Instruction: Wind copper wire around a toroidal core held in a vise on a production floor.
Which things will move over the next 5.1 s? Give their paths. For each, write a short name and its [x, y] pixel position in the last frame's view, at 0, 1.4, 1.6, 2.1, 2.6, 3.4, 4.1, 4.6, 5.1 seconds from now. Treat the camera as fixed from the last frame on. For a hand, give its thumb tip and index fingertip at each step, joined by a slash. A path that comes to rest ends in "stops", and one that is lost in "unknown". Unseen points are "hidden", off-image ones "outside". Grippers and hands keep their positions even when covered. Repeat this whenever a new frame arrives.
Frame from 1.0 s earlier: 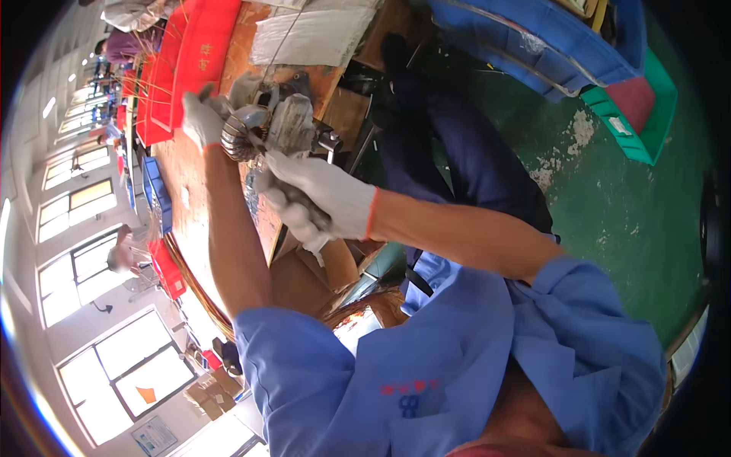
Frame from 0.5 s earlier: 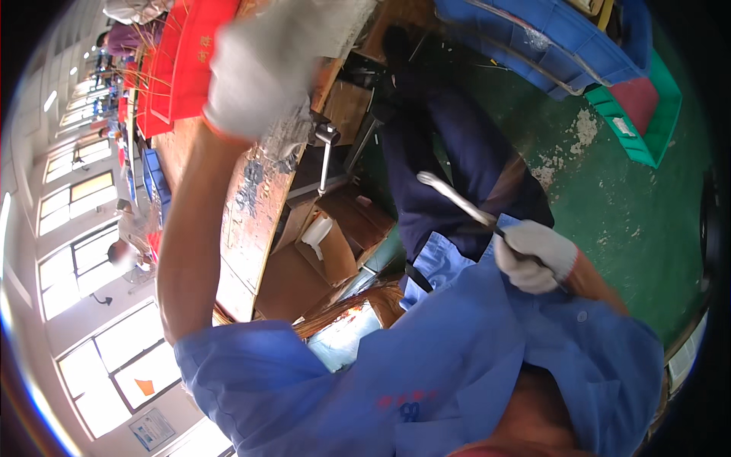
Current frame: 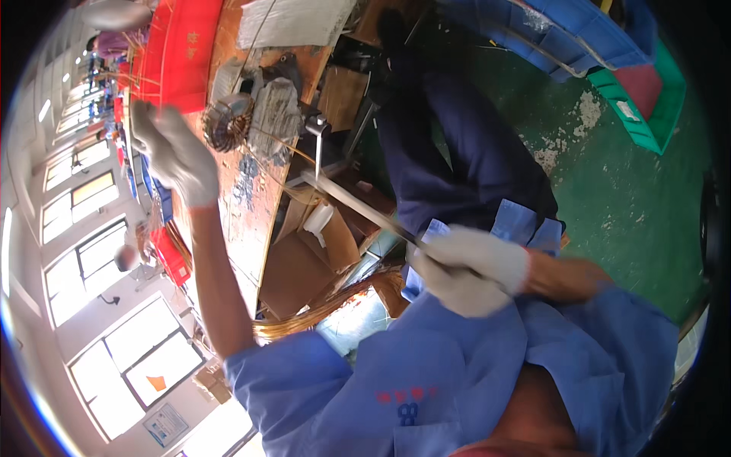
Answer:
copper-wound toroidal core: [226, 125] [226, 125] [226, 125] [226, 125] [226, 103] [206, 168] [346, 265] [355, 261] [367, 258]
metal hook tool: [394, 228] [378, 67] [265, 37] [265, 45] [265, 45] [265, 45] hidden hidden hidden
copper wire strand: [286, 149] [286, 149] [286, 149] outside hidden hidden [269, 120] [301, 117] [322, 111]
steel vise handle: [319, 151] [319, 151] [319, 151] [319, 151] [321, 160] [317, 148] [313, 135] stops
left hand: [175, 103]/[155, 103] [255, 104]/[241, 96] [258, 100]/[243, 100] [267, 103]/[238, 100] [260, 92]/[239, 95] [188, 140]/[196, 134] [301, 200]/[342, 183] [297, 194]/[344, 183] [323, 206]/[360, 191]
right hand: [421, 240]/[446, 276] [388, 86]/[401, 100] [285, 12]/[297, 26] outside [359, 159]/[355, 130] [272, 193]/[280, 157] [353, 198]/[349, 192] [380, 193]/[367, 187] [398, 187]/[377, 186]

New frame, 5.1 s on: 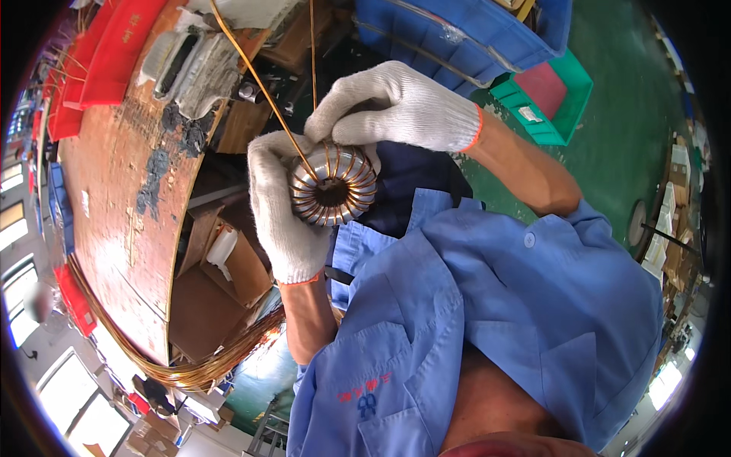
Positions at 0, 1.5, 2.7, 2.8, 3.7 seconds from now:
copper-wound toroidal core: [332, 184] [343, 202] [369, 202] [363, 193] [358, 175]
copper wire strand: [257, 80] [230, 100] [262, 100] [264, 98] [300, 70]
left hand: [259, 157]/[300, 145] [281, 171]/[306, 181] [317, 156]/[346, 160] [309, 152]/[340, 158] [312, 139]/[343, 128]
right hand: [342, 140]/[320, 139] [339, 149]/[320, 148] [332, 72]/[322, 70] [350, 124]/[339, 122] [390, 167]/[349, 118]

